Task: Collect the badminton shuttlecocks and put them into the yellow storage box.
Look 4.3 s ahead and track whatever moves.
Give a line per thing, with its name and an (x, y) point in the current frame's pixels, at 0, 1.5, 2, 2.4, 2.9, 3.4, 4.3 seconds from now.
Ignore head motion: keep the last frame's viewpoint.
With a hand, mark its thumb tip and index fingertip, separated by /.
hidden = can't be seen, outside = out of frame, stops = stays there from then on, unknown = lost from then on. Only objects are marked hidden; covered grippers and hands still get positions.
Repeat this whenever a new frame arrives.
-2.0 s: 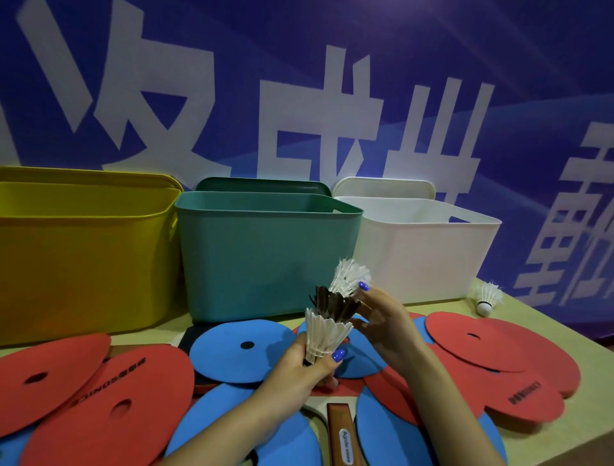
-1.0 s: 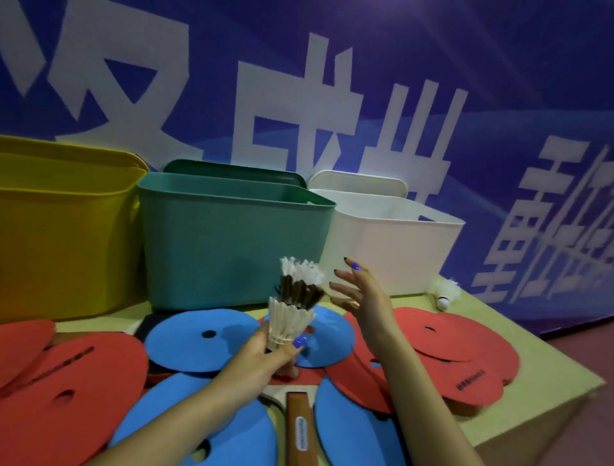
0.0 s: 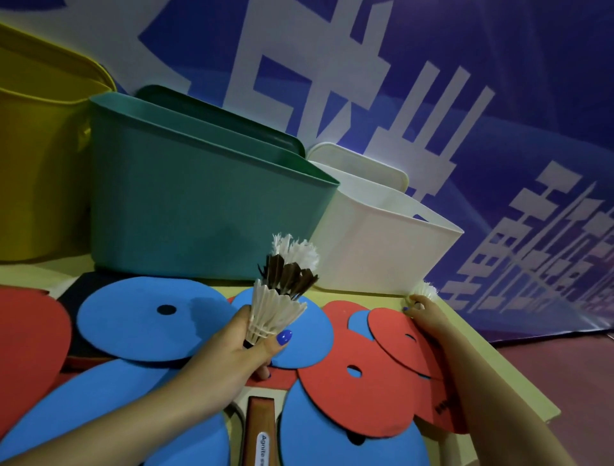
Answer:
stack of white and black shuttlecocks: (277, 301) outside outside outside outside outside outside
white shuttlecock: (295, 253) outside outside outside outside outside outside
white shuttlecock: (422, 293) outside outside outside outside outside outside
left hand: (288, 323)/(284, 312) outside outside unknown
right hand: (402, 312)/(409, 301) (3, 208)/(81, 159) outside/(82, 140) outside/(61, 159) (45, 196)/(129, 190) (64, 190)/(101, 198) (37, 191)/outside

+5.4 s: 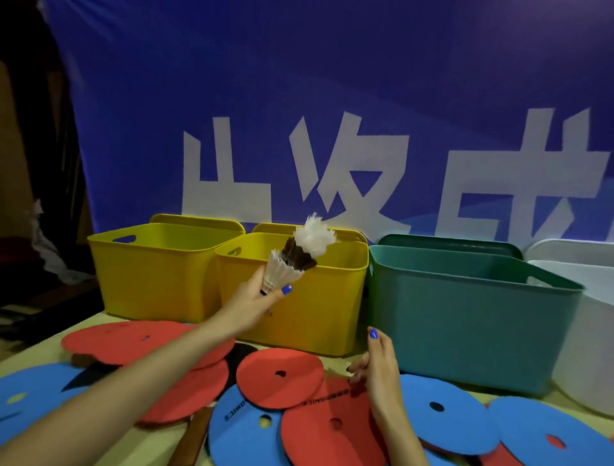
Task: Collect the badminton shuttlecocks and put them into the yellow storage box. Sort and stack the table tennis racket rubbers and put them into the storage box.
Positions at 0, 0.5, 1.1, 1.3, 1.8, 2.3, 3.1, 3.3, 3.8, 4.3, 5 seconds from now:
red rubber disc: (280, 377) (280, 377) (280, 377) (280, 377) (259, 371) (294, 330) (331, 397) (332, 395) (361, 380) (349, 356) (333, 358)
red rubber disc: (335, 424) (335, 424) (335, 424) (335, 424) (333, 430) (339, 422) (345, 373) (343, 378) (362, 368) (344, 354) (331, 355)
blue rubber disc: (438, 409) (438, 409) (438, 409) (438, 409) (438, 409) (438, 409) (438, 409) (438, 409) (438, 409) (438, 409) (421, 365)
left hand: (291, 290)/(281, 280) (277, 251)/(273, 209) (322, 399)/(303, 341) (321, 393)/(298, 342) (299, 371)/(305, 339) (279, 324)/(291, 306) (318, 346)/(335, 346) (321, 356)/(330, 344) (329, 360)/(330, 368) (325, 360)/(328, 344) (316, 366)/(315, 346)
right hand: (370, 331)/(363, 326) (331, 353)/(336, 334) (344, 362)/(336, 355) (337, 365)/(336, 358) (343, 374)/(346, 363) (351, 376)/(365, 368) (375, 329)/(383, 334) (374, 331)/(381, 336) (404, 328)/(414, 337) (423, 324)/(409, 324) (403, 368)/(415, 378)

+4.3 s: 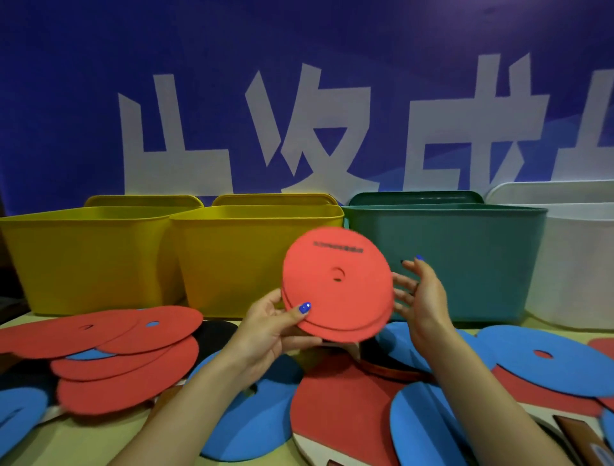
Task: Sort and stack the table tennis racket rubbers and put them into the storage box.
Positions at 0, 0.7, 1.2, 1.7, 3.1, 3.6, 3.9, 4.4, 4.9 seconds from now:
red rubber disc: (336, 303) (317, 314) (332, 316) (349, 344) hidden hidden hidden hidden hidden
red rubber disc: (338, 276) (320, 295) (328, 297) (348, 325) hidden hidden hidden hidden hidden
blue rubber disc: (427, 348) (410, 300) (398, 265) (366, 317) (261, 250) (204, 229) (238, 243) (307, 292) (311, 307)
blue rubber disc: (251, 399) (251, 399) (251, 399) (251, 399) (246, 391) (281, 300) (363, 246) (329, 289) (317, 294)
left hand: (311, 308)/(313, 292) (300, 322)/(297, 304) (310, 323)/(312, 308) (328, 336)/(334, 324) (235, 273)/(238, 270) (189, 263)/(187, 260) (219, 274)/(215, 265) (286, 297)/(292, 289) (286, 299)/(289, 292)
right hand: (408, 259)/(394, 262) (393, 307)/(406, 315) (456, 242)/(452, 233) (412, 286)/(400, 278) (257, 367)/(263, 337) (323, 300)/(317, 293) (386, 269)/(384, 253) (365, 288)/(362, 284) (350, 298)/(361, 287)

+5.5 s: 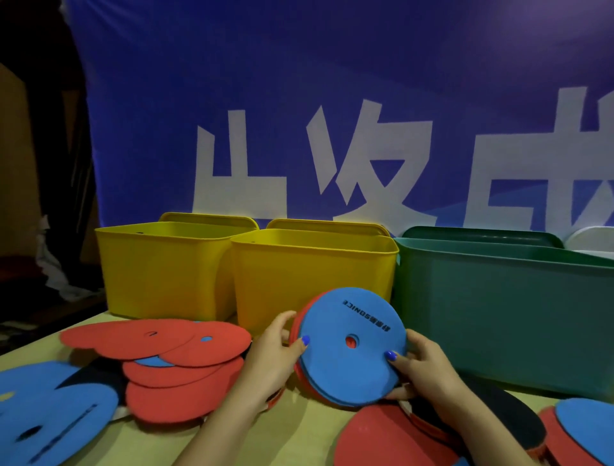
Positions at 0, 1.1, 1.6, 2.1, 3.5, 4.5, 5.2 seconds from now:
blue rubber disc: (351, 343) (347, 348) (347, 347) (379, 317) hidden hidden hidden
red rubber disc: (149, 335) (144, 333) (269, 262) (341, 349) (349, 351) hidden hidden
red rubber disc: (206, 341) (206, 341) (206, 341) (206, 341) (293, 313) (345, 348) (343, 350)
left hand: (305, 335)/(299, 312) (143, 345)/(143, 347) (209, 233)/(214, 252) (287, 322)/(298, 335) (276, 254)/(278, 262) (301, 305)/(306, 296) (165, 349)/(161, 336)
right hand: (385, 352)/(378, 339) (380, 350)/(376, 343) (379, 349)/(374, 341) (377, 334)/(367, 339) (368, 362)/(367, 339) stops

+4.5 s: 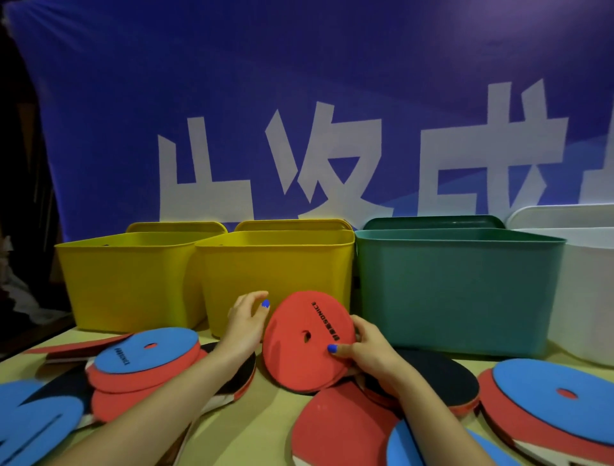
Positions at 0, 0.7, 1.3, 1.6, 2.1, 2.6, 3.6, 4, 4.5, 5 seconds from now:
red rubber disc: (307, 337) (305, 340) (305, 340) (306, 341) (302, 358) hidden hidden hidden hidden hidden
red rubber disc: (77, 345) (77, 345) (88, 342) (140, 305) (302, 333) (309, 338) (310, 337) (308, 338) (315, 351) hidden
blue rubber disc: (29, 432) (29, 432) (29, 432) (29, 432) (29, 432) (29, 432) outside (160, 360) (272, 304) (302, 338)
left hand: (265, 301)/(270, 293) (133, 357)/(129, 344) (59, 343)/(72, 345) (115, 294)/(126, 281) (268, 324)/(273, 317) (251, 335)/(259, 321) outside (148, 318)/(153, 314) (235, 292)/(241, 287) (265, 310)/(271, 316)
right hand: (329, 349)/(329, 325) (330, 352)/(327, 327) (328, 350)/(327, 325) (330, 352)/(327, 326) (360, 298)/(329, 326) (332, 343)/(333, 326) (333, 344)/(332, 325) (333, 344)/(331, 326) (341, 303)/(325, 324) (325, 331)/(327, 325)

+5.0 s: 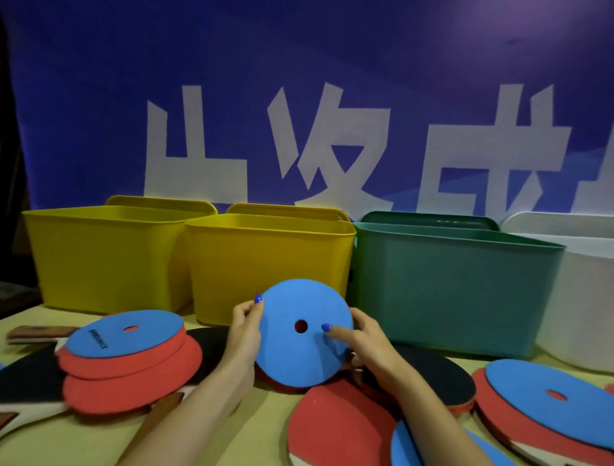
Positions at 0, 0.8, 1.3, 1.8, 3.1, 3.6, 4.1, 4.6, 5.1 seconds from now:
blue rubber disc: (301, 329) (307, 333) (308, 336) (304, 338) (304, 339) (304, 339) (320, 359) hidden hidden
blue rubber disc: outside outside outside outside outside outside (276, 301) (308, 326) (308, 329)
left hand: (260, 297)/(266, 304) (262, 311)/(277, 302) (13, 379)/(50, 363) outside outside outside (224, 292)/(232, 280) (252, 319)/(265, 304) (272, 339)/(285, 324)
right hand: (323, 322)/(325, 316) (324, 334)/(329, 316) (327, 333)/(331, 318) (326, 333)/(331, 318) (330, 335)/(333, 322) (331, 339)/(331, 326) (336, 315)/(329, 334) (328, 337)/(332, 320) (326, 334)/(331, 317)

